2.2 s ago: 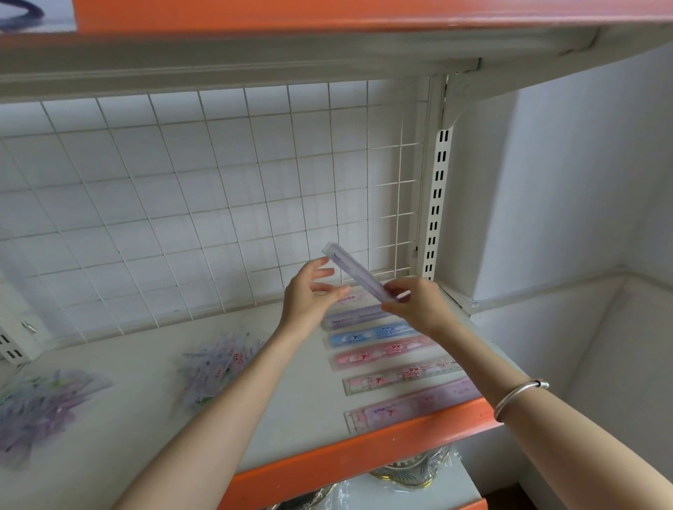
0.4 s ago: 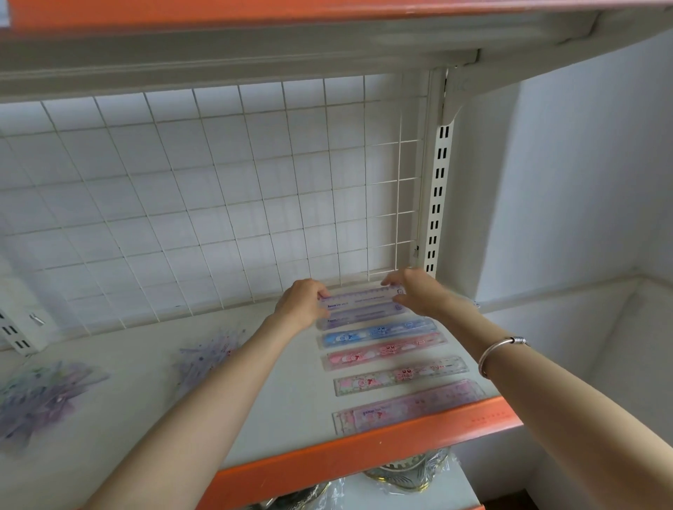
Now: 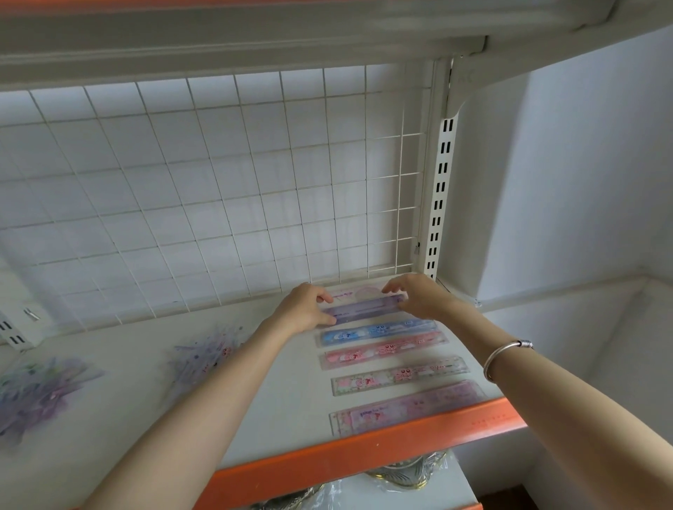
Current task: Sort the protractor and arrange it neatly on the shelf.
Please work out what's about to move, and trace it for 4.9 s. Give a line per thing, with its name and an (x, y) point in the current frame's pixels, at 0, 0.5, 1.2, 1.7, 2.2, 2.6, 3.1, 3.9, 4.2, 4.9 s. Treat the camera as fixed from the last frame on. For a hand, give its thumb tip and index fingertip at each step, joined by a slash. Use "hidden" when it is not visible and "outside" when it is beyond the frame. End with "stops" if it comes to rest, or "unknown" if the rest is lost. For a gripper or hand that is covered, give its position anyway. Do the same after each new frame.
translucent purple ruler: (364, 307) (383, 325) stops
pale lilac ruler: (408, 408) (408, 408) (407, 401) (372, 332) (362, 302) (372, 317) (378, 345) (362, 339) (350, 308) (334, 307)
pink cartoon ruler: (400, 375) (400, 375) (400, 375) (400, 375) (400, 375) (400, 375) (388, 394) (388, 376) (380, 352) (373, 355)
pink cartoon ruler: hidden hidden hidden hidden hidden hidden hidden hidden (350, 314) (330, 314)
left hand: (334, 322)/(331, 301) (385, 381)/(385, 364) (392, 417)/(394, 399) (326, 346)/(341, 339) (331, 334)/(348, 320) (348, 359)/(352, 343) (356, 403)/(350, 377) (352, 381)/(330, 356) (348, 353)/(341, 347) (328, 314)/(335, 326)
right hand: (397, 299)/(383, 289) (402, 346)/(392, 339) (429, 373)/(423, 378) (419, 366)/(416, 311) (413, 383)/(403, 368) (414, 391)/(399, 371) (419, 391)/(405, 377) (411, 362)/(409, 363) (407, 357)/(400, 338) (397, 350)/(388, 338)

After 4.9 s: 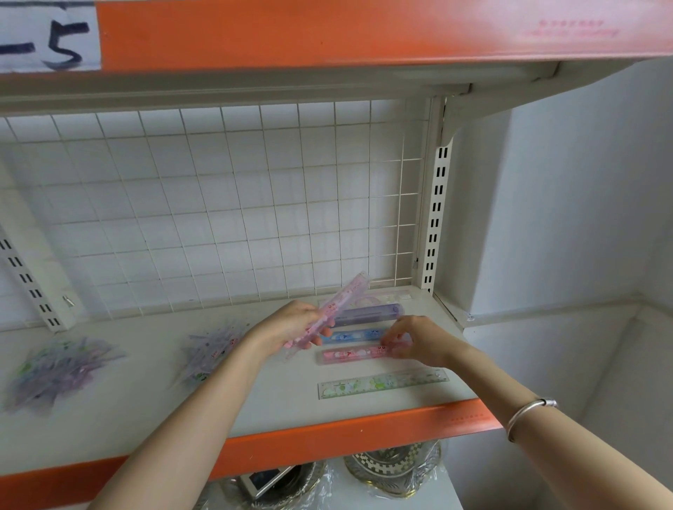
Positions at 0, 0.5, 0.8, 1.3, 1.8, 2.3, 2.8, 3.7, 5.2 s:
pale lilac ruler: (333, 309) (350, 317) (349, 311) (382, 314) (367, 324) (349, 315) (343, 306) (354, 307) hidden
pink cartoon ruler: (328, 313) (338, 298) (336, 292) (329, 301) (322, 286) (341, 294) (314, 293) (304, 280) (335, 297)
left hand: (326, 313)/(332, 324) (339, 321)/(338, 316) (344, 322)/(338, 315) (325, 303)/(337, 288) (326, 274)/(336, 291) (342, 317)/(340, 319) (316, 306)/(318, 308) (297, 298)/(313, 299) (321, 313)/(317, 300)
right hand: (388, 351)/(381, 341) (380, 303)/(378, 307) (372, 297)/(368, 294) (374, 279)/(368, 278) (338, 296)/(337, 291) (361, 282)/(358, 280) (361, 309)/(366, 295) (374, 308)/(367, 292) (354, 297)/(346, 274)

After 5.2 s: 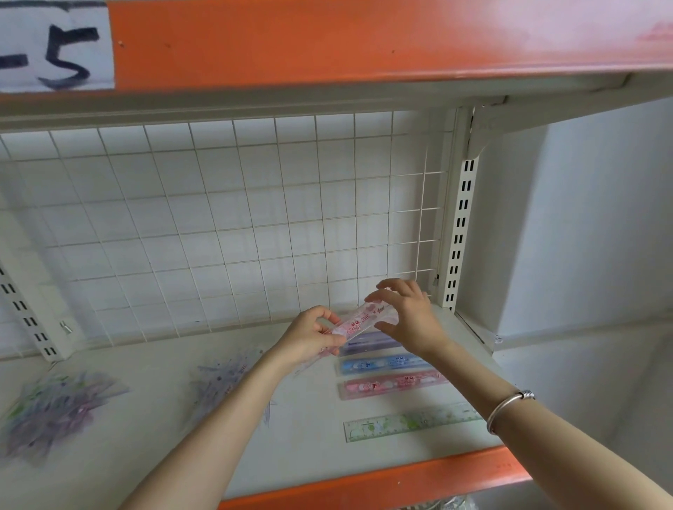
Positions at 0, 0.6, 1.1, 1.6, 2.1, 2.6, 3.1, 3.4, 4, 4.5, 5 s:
pink cartoon ruler: (356, 322) (372, 325) (378, 342) (387, 383) hidden hidden hidden hidden hidden hidden hidden
pink cartoon ruler: (334, 341) (337, 312) (343, 317) (351, 326) (374, 325) (383, 307) (365, 279) (357, 284) (392, 353) (391, 379) (395, 381)
left hand: (342, 341)/(338, 326) (339, 324)/(337, 318) (341, 328)/(341, 324) (344, 336)/(349, 329) (359, 336)/(360, 329) (369, 329)/(364, 319) (375, 300)/(377, 299) (372, 305)/(372, 298) (349, 347)/(348, 332) (347, 352)/(347, 348) (363, 381)/(359, 363)
right hand: (377, 322)/(368, 297) (389, 332)/(387, 314) (399, 353)/(391, 333) (411, 389)/(403, 372) (396, 329)/(399, 332) (401, 302)/(401, 303) (378, 321)/(380, 302) (380, 329)/(382, 313) (437, 372)/(432, 351) (432, 386)/(421, 368) (434, 387)/(422, 369)

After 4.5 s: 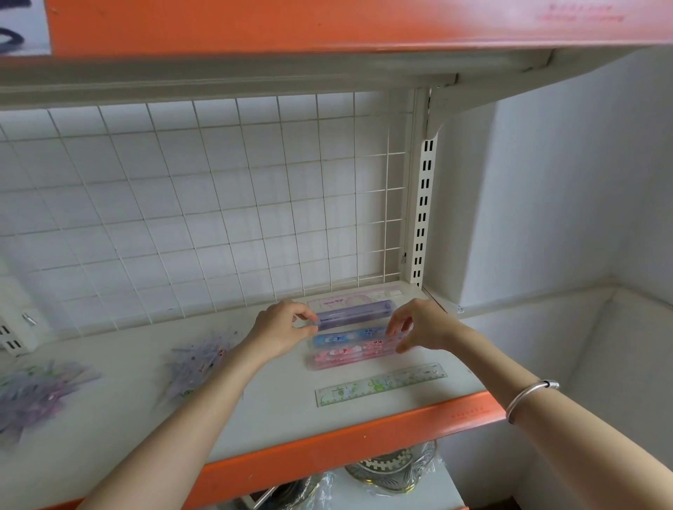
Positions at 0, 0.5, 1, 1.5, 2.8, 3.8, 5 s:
stack of pink cartoon rulers: (363, 356) (365, 355) (368, 353) (372, 349) (364, 353) (372, 354) (378, 355)
left hand: (318, 326)/(318, 323) (333, 351)/(330, 337) (330, 368)/(330, 348) (334, 364)/(331, 345) (325, 354)/(330, 339) (337, 363)/(333, 345) (347, 374)/(346, 359)
right hand: (397, 353)/(388, 337) (400, 354)/(389, 338) (409, 351)/(397, 341) (410, 348)/(401, 338) (404, 349)/(385, 339) (412, 351)/(386, 334) (415, 355)/(399, 343)

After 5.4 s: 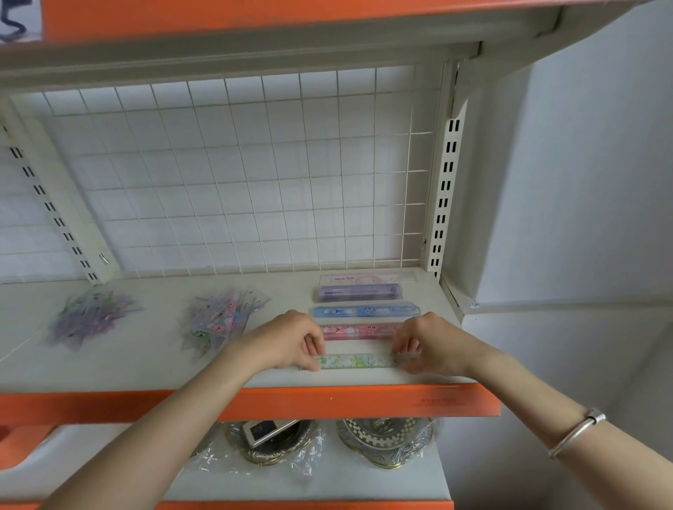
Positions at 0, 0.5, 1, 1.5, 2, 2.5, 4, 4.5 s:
left hand: (318, 366)/(323, 353) (316, 356)/(326, 341) (311, 367)/(317, 347) (321, 347)/(323, 332) (327, 341)/(334, 321) (326, 342)/(332, 326) (322, 321)/(327, 307) (319, 315)/(320, 305)
right hand: (403, 364)/(392, 355) (407, 354)/(396, 348) (402, 357)/(394, 349) (399, 344)/(393, 329) (416, 333)/(398, 317) (419, 337)/(402, 327) (409, 316)/(405, 309) (409, 308)/(404, 307)

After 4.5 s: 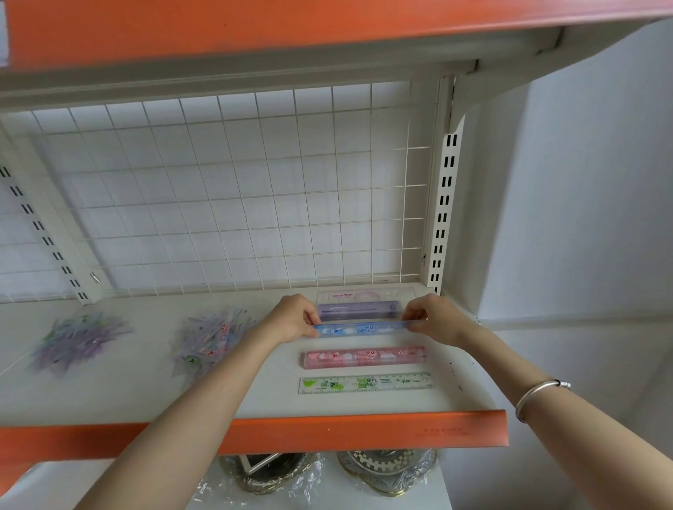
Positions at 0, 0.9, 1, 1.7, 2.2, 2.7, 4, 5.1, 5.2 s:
stack of purple rulers: (359, 310) (359, 310) (359, 310) (359, 310) (359, 310) (352, 312) (354, 312) (359, 331) (359, 338)
left hand: (316, 336)/(317, 324) (316, 328)/(317, 317) (316, 328)/(317, 320) (320, 338)/(321, 325) (329, 318)/(328, 295) (326, 322)/(329, 307) (348, 327)/(343, 317) (350, 350)/(352, 330) (348, 356)/(349, 332)
right hand: (409, 327)/(404, 327) (421, 321)/(406, 316) (416, 323)/(406, 320) (408, 334)/(398, 325) (381, 311)/(372, 293) (387, 320)/(383, 309) (368, 317)/(367, 308) (375, 347)/(367, 328) (378, 352)/(369, 333)

